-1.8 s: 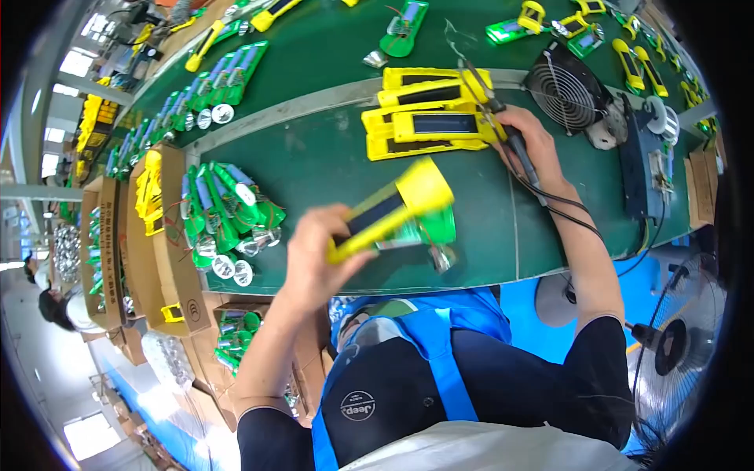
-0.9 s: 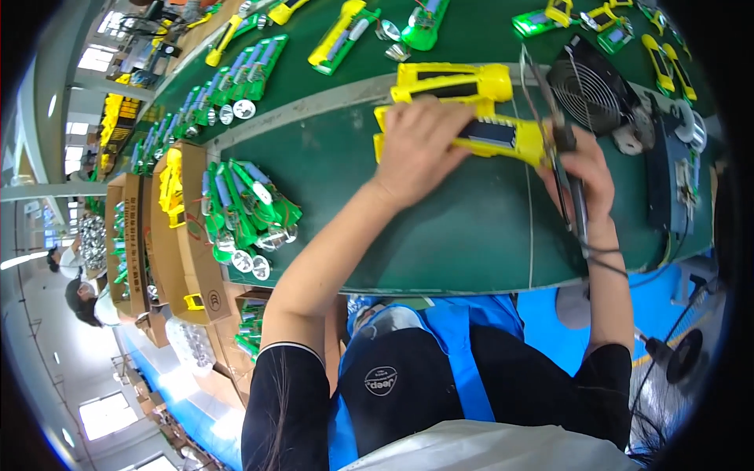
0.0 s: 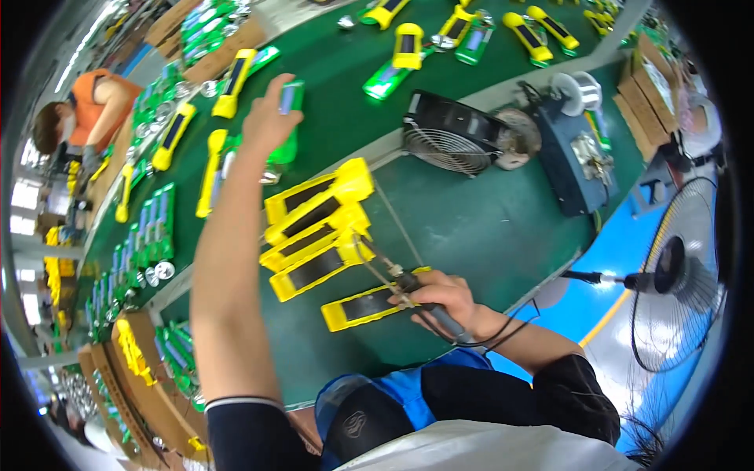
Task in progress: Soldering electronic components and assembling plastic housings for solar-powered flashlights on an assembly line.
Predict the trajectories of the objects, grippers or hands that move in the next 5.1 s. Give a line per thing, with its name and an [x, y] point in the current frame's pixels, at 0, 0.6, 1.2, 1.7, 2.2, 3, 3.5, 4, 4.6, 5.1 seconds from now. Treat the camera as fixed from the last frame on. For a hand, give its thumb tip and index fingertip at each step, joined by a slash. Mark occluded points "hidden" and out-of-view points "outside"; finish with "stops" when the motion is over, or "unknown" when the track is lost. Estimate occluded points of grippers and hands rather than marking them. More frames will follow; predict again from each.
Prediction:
soldering iron with solder feeder: [422, 297] [394, 285] [494, 278] [460, 291] [458, 294] [466, 272] [468, 249] [424, 261] [447, 259] [438, 267]
yellow housing half with solar panel: [372, 305] [354, 308] [357, 282] [357, 282] [357, 282] [357, 282] [357, 282] [370, 278] [386, 284] [383, 283]
green housing half with battery and circuit board: [286, 121] [359, 329] [368, 304] [367, 309] [366, 311] [366, 311] [368, 316] [352, 334] stops
left hand: [299, 114]/[291, 81] [348, 362]/[322, 316] [368, 317]/[375, 304] [367, 316]/[367, 315] [371, 318]/[367, 313] [369, 318]/[365, 315] [374, 322]/[364, 320] [360, 294]/[360, 284] [355, 285]/[352, 285] [359, 285]/[354, 283]
right hand: [409, 313]/[407, 300] [381, 296]/[375, 282] [511, 277]/[504, 271] [466, 287]/[468, 278] [458, 291]/[464, 280] [480, 280]/[479, 261] [475, 261]/[474, 235] [411, 273]/[415, 244] [454, 254]/[451, 245] [435, 261]/[439, 254]

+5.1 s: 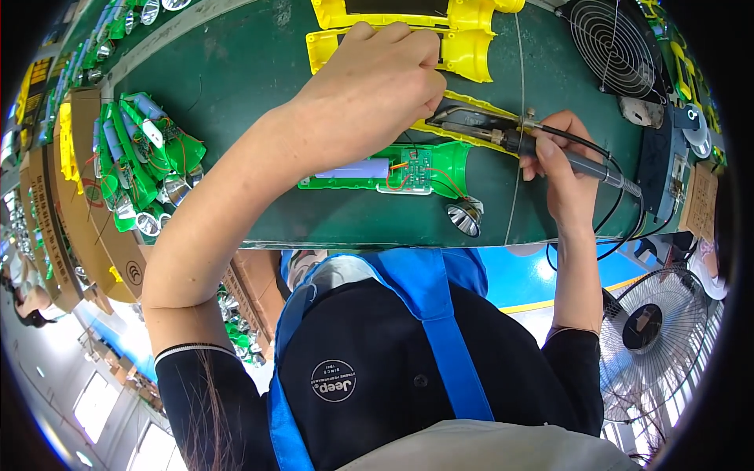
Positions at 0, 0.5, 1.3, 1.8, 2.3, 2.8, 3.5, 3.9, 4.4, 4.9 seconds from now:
soldering iron with solder feeder: [533, 145] [541, 149] [553, 148] [591, 148] [529, 109] [560, 154] [563, 161] [543, 151] [569, 159] [555, 173]
yellow housing half with solar panel: [469, 120] [470, 122] [482, 128] [480, 128] [449, 140] [439, 138] [434, 139] [435, 138] [439, 132] [439, 132]
left hand: [421, 107]/[416, 101] [421, 104]/[413, 103] [417, 103]/[414, 99] [387, 137]/[399, 129] [462, 161]/[471, 153] [441, 137]/[441, 135] [448, 137]/[442, 140] [447, 138]/[442, 139] [293, 197]/[296, 184] [410, 184]/[417, 184]
right hand: [540, 136]/[536, 132] [554, 147]/[550, 141] [573, 153]/[560, 140] [610, 171]/[602, 146] [556, 120]/[537, 95] [570, 143]/[559, 141] [580, 154]/[566, 146] [558, 176]/[558, 149] [591, 180]/[580, 152] [578, 178]/[563, 167]

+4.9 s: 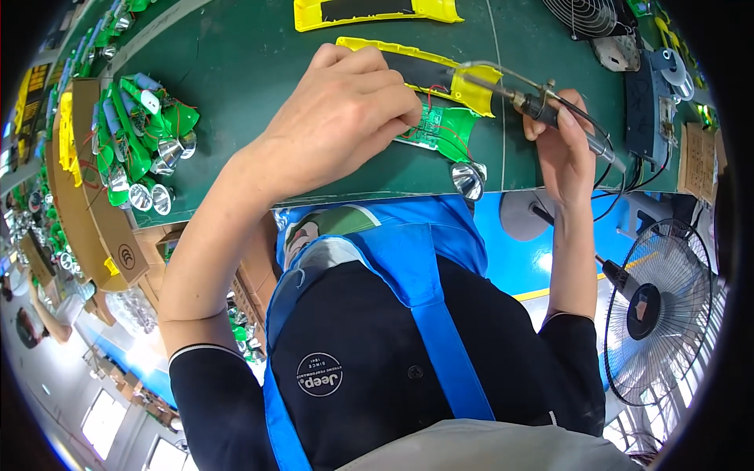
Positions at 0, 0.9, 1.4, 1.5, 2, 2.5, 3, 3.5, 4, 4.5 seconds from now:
soldering iron with solder feeder: [542, 112] [524, 132] [525, 134] [524, 135] [541, 112] [551, 55] [489, 27] [546, 73] [521, 76] [525, 74]
yellow housing half with solar panel: [417, 73] [417, 73] [417, 73] [417, 73] [417, 73] [417, 73] [413, 95] outside outside outside
green housing half with battery and circuit board: [403, 124] [403, 124] [403, 124] [403, 124] [403, 124] [403, 124] [398, 125] outside outside outside
yellow housing half with solar panel: [373, 8] [373, 8] [373, 8] [373, 8] [373, 8] [373, 8] [388, 19] [452, 58] [446, 58] [446, 65]
left hand: [398, 125]/[404, 121] [401, 125]/[396, 125] [390, 133]/[397, 127] [390, 133]/[396, 127] [399, 127]/[393, 130] [403, 125]/[400, 126] [383, 89]/[395, 56] outside outside outside
right hand: [565, 113]/[549, 106] [531, 118]/[527, 117] [538, 119]/[531, 119] [533, 124]/[526, 121] [564, 105]/[546, 101] [560, 89]/[567, 50] [474, 34]/[482, 5] [533, 90]/[552, 69] [510, 107]/[524, 81] [515, 105]/[532, 78]

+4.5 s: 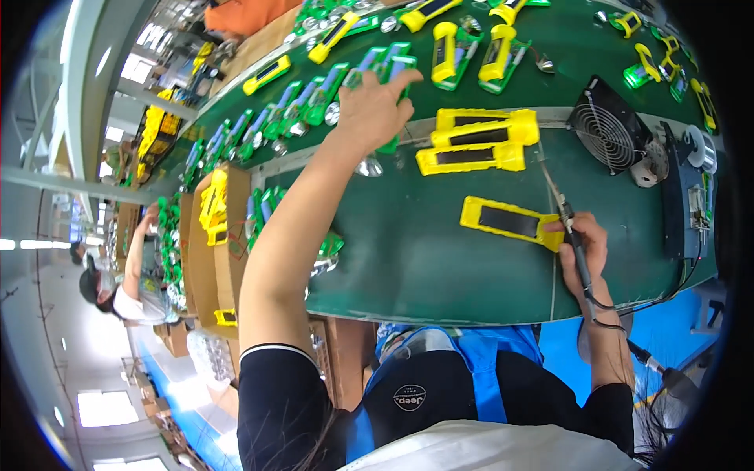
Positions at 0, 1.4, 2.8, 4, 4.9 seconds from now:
soldering iron with solder feeder: [567, 220] [555, 267] [567, 239] [563, 238] [551, 242]
yellow housing half with solar panel: [511, 223] [499, 206] [499, 206] [511, 234] [506, 235]
green housing half with battery and circuit board: [395, 104] [471, 240] [472, 244] [456, 268] [456, 268]
left hand: [401, 102]/[409, 69] [471, 246]/[473, 241] [469, 248]/[469, 243] [478, 227]/[476, 222] [477, 229]/[474, 226]
right hand: [559, 247]/[572, 222] [559, 261]/[563, 258] [568, 257]/[582, 234] [571, 231]/[570, 230] [554, 233]/[557, 231]

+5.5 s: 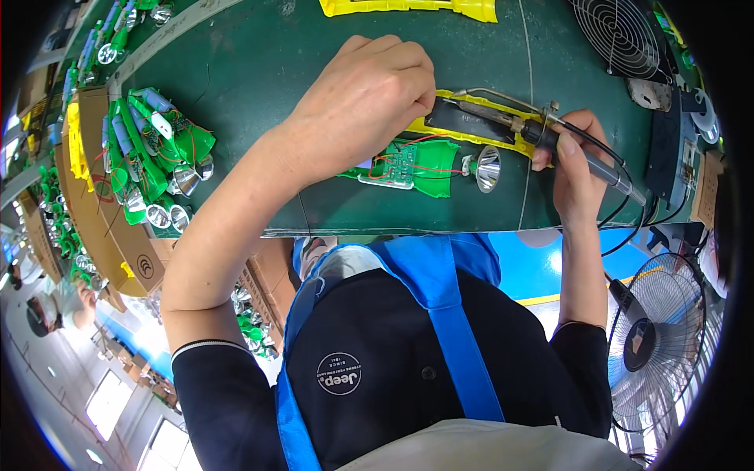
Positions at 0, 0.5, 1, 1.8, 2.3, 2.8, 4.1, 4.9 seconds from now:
soldering iron with solder feeder: [544, 137] [554, 134] [578, 107] [515, 94] [573, 143] [563, 145] [578, 133] [579, 130]
yellow housing half with solar panel: [471, 120] [475, 119] [482, 122] [449, 121] [441, 126] [444, 127] [441, 120] [441, 120]
left hand: [418, 104]/[414, 101] [419, 101]/[415, 98] [421, 132]/[428, 124] [451, 139]/[458, 136] [448, 131]/[448, 128] [456, 129]/[448, 133] [312, 228]/[329, 210] [315, 220]/[329, 207]
right hand: [562, 135]/[555, 129] [572, 137]/[562, 127] [596, 122]/[587, 96] [538, 108]/[526, 82] [597, 129]/[579, 127] [565, 137]/[562, 130] [601, 145]/[583, 125] [602, 145]/[586, 126]

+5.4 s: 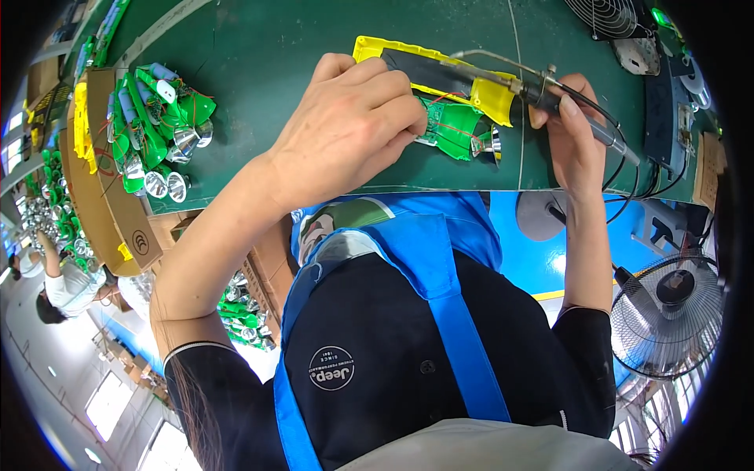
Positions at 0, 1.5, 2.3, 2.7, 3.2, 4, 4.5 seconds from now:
soldering iron with solder feeder: [548, 101] [537, 127] [558, 123] [582, 101] [587, 107] [580, 111] [589, 94]
yellow housing half with solar panel: [434, 75] [434, 75] [434, 75] [441, 72] [361, 19] outside outside
green housing half with battery and circuit board: [410, 120] [410, 120] [410, 120] [390, 116] [380, 52] outside outside
yellow housing half with solar panel: hidden hidden hidden hidden outside outside [423, 19]
left hand: [404, 134]/[410, 131] [396, 126]/[397, 124] [397, 129]/[398, 127] [394, 55]/[397, 34] [327, 90]/[299, 52] outside [377, 36]/[388, 1]
right hand: [569, 99]/[549, 88] [554, 115]/[543, 112] [581, 115]/[561, 112] [611, 114]/[592, 96] [611, 113]/[593, 102] [608, 115]/[593, 120] [616, 104]/[597, 88]

